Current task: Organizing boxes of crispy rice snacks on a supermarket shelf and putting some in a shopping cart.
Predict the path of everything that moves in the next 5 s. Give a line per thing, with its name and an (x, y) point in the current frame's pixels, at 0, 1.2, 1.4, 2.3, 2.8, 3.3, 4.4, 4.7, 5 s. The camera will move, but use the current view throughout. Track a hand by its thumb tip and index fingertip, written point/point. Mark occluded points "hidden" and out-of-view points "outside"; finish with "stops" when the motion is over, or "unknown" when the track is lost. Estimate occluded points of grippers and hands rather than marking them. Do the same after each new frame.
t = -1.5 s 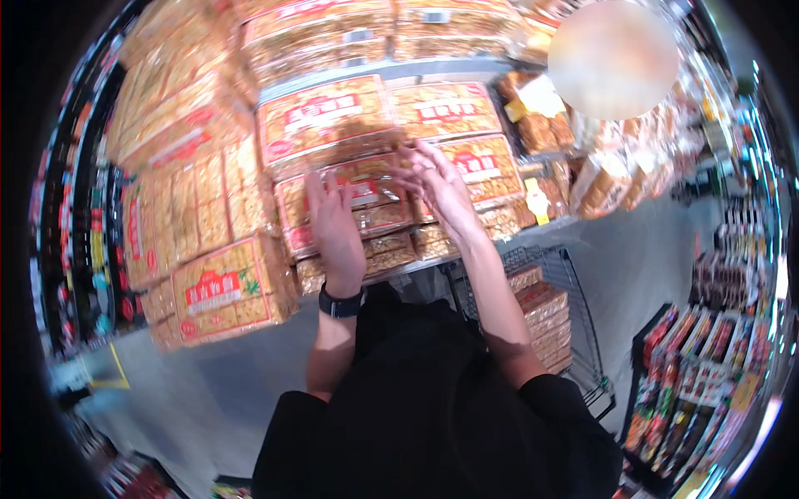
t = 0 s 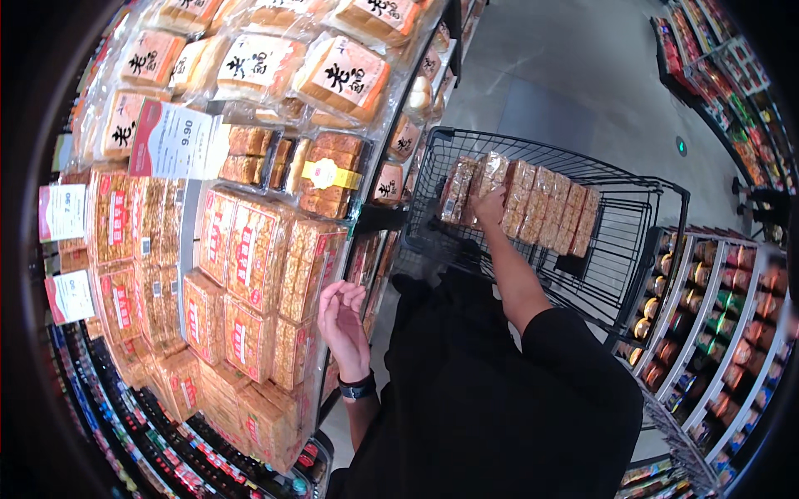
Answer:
red-labeled rice snack pack: (488, 185) (385, 267) (351, 286) (212, 239) (213, 235) (206, 238) stops
left hand: (332, 296)/(339, 280) (355, 284)/(331, 249) (313, 296)/(297, 269) (246, 294)/(232, 281) (237, 292)/(231, 279) (227, 294)/(217, 283) (304, 286)/(314, 267) (367, 260)/(381, 245) (379, 265)/(390, 251)
right hand: (473, 197)/(499, 191) (426, 251)/(413, 212) (368, 262)/(358, 225) (227, 220)/(234, 207) (236, 198)/(244, 161) (231, 204)/(232, 176) (512, 203)/(509, 199) (504, 225)/(519, 217) (498, 203)/(521, 203)

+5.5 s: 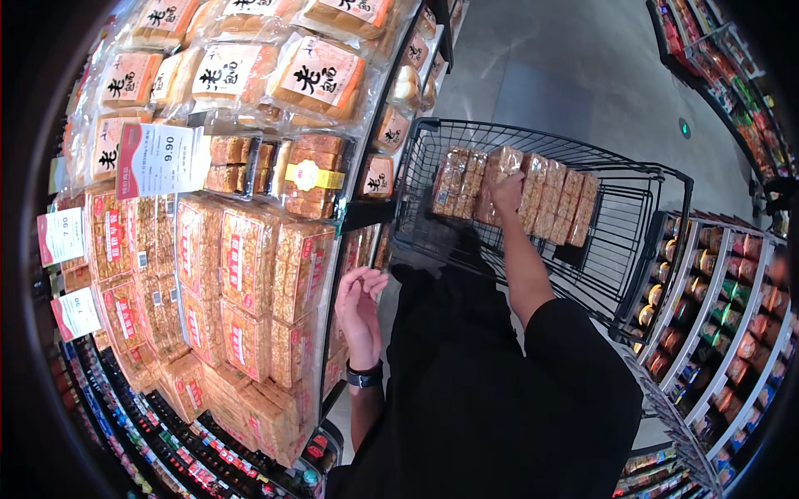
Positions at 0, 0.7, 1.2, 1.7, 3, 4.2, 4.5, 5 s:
red-labeled rice snack pack: (499, 182) (445, 214) (304, 296) (235, 338) (231, 351) (234, 345) stops
red-labeled rice snack pack: (533, 193) (533, 193) (533, 193) (533, 193) (533, 193) (527, 189) (519, 186) (514, 193)
left hand: (352, 283)/(362, 268) (374, 279)/(376, 245) (305, 323)/(291, 300) (251, 388)/(243, 375) (263, 381)/(251, 391) (359, 281)/(364, 271) (346, 298)/(349, 289) (349, 283)/(356, 273)
right hand: (486, 180)/(514, 177) (482, 218)/(471, 196) (352, 218)/(336, 186) (239, 289)/(238, 273) (245, 335)/(221, 318) (510, 200)/(533, 198) (506, 188)/(532, 189) (528, 200)/(540, 192)

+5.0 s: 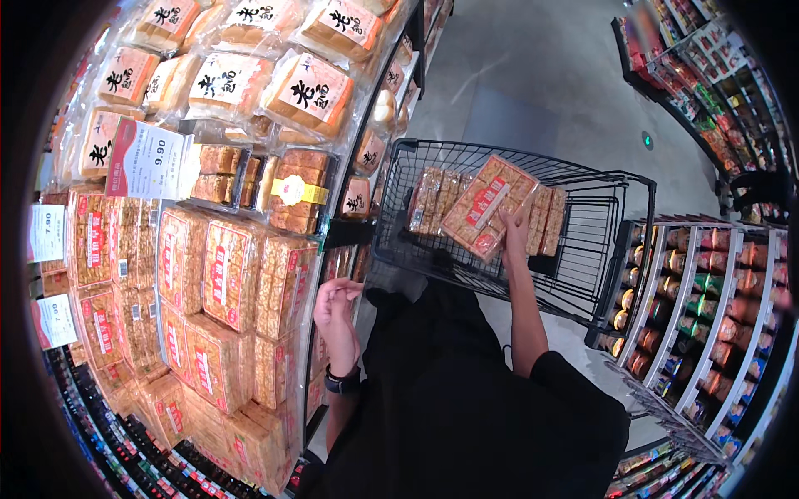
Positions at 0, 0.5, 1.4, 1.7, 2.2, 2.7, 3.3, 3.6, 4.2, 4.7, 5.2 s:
red-labeled rice snack pack: (489, 207) (330, 246) (206, 293) (207, 289) (211, 283) (215, 268) stops
red-labeled rice snack pack: (516, 209) (516, 209) (516, 209) (516, 209) (516, 209) (516, 209) (517, 210) (512, 209) (507, 214) (494, 211) (341, 238)
left hand: (339, 289)/(346, 279) (324, 298)/(297, 271) (258, 342)/(241, 328) (252, 343)/(239, 328) (255, 339)/(242, 328) (282, 321)/(270, 302) (368, 270)/(363, 249) (367, 271)/(364, 254) (354, 284)/(357, 271) (373, 273)/(383, 258) (340, 333)/(302, 295)
right hand: (503, 212)/(514, 205) (387, 239)/(380, 213) (262, 259)/(270, 230) (253, 237)/(254, 202) (257, 236)/(250, 203) (394, 214)/(386, 206) (513, 228)/(529, 227) (501, 216)/(525, 220) (501, 214)/(523, 214) (518, 226)/(513, 207) (405, 247)/(372, 204)

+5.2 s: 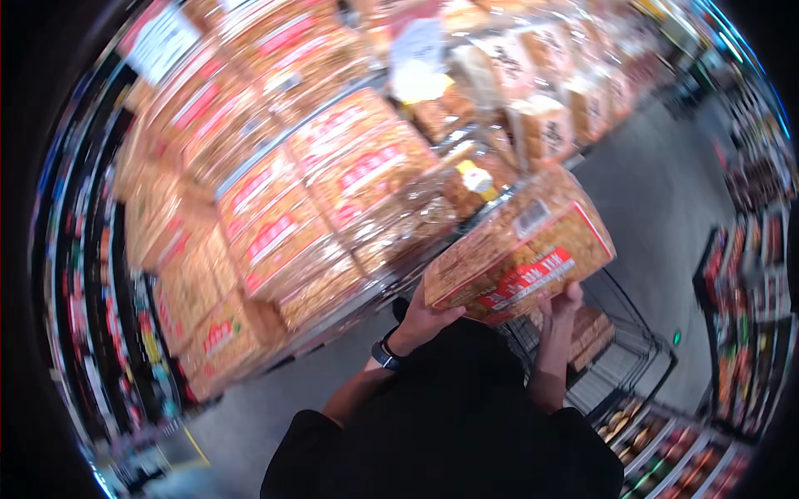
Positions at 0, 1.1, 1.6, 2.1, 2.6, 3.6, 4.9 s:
red-labeled rice snack pack: (521, 247) (261, 241) (248, 223) (234, 216) (232, 198) (216, 193) (231, 211)
left hand: (460, 313)/(445, 262) (264, 293)/(242, 276) (251, 272)/(236, 261) (247, 272)/(230, 267) (227, 249)/(220, 245) (212, 232)/(209, 215) (221, 249)/(191, 248)
right hand: (572, 284)/(556, 242) (329, 194)/(335, 177) (309, 177)/(312, 173) (300, 202)/(305, 166) (298, 187)/(298, 152) (285, 162)/(290, 139) (284, 177)/(290, 145)

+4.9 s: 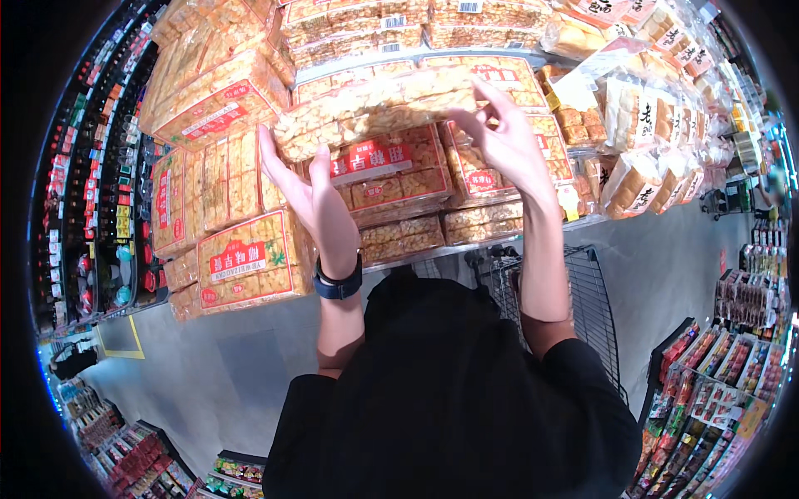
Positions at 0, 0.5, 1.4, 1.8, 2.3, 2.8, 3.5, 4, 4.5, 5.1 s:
red-labeled rice snack pack: (375, 110) (378, 110) (416, 250) (406, 230) (375, 234) stops
left hand: (317, 148)/(263, 129) (318, 126)/(284, 115) (365, 278)/(324, 258) (380, 274)/(334, 261) (375, 280)/(327, 264) (381, 281)/(332, 264) (472, 286)/(475, 273) (574, 302)/(574, 299) (570, 314)/(569, 312) (563, 305)/(563, 300)
right hand: (452, 106)/(462, 74) (451, 97)/(464, 67) (467, 263)/(484, 213) (456, 249)/(470, 223) (426, 261)/(447, 214) (428, 253)/(447, 207) (527, 276)/(527, 266) (559, 356)/(565, 363) (554, 343)/(556, 358) (572, 365)/(568, 356)

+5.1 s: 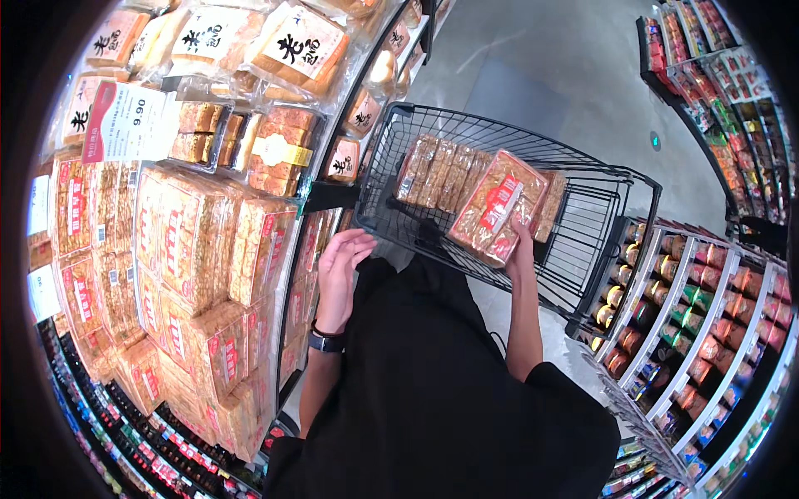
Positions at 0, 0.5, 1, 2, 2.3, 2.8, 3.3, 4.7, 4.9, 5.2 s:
red-labeled rice snack pack: (499, 208) (340, 195) (211, 295) (217, 271) (215, 267) (225, 259) stops
red-labeled rice snack pack: (549, 206) (549, 206) (549, 206) (549, 206) (549, 206) (549, 206) (541, 204) (430, 207) (333, 233) (238, 290)
left hand: (350, 242)/(360, 228) (307, 263)/(330, 232) (253, 296)/(261, 262) (243, 311)/(248, 292) (256, 305)/(261, 285) (285, 284)/(293, 268) (350, 247)/(364, 235) (418, 273)/(376, 211) (341, 286)/(296, 240) (277, 311)/(245, 280)
right hand: (515, 220)/(510, 210) (383, 219)/(383, 162) (232, 256)/(203, 248) (220, 197)/(221, 187) (230, 190)/(227, 176) (476, 189)/(482, 182) (532, 219)/(550, 226) (473, 248)/(454, 185) (397, 264)/(374, 191) (291, 292)/(267, 227)

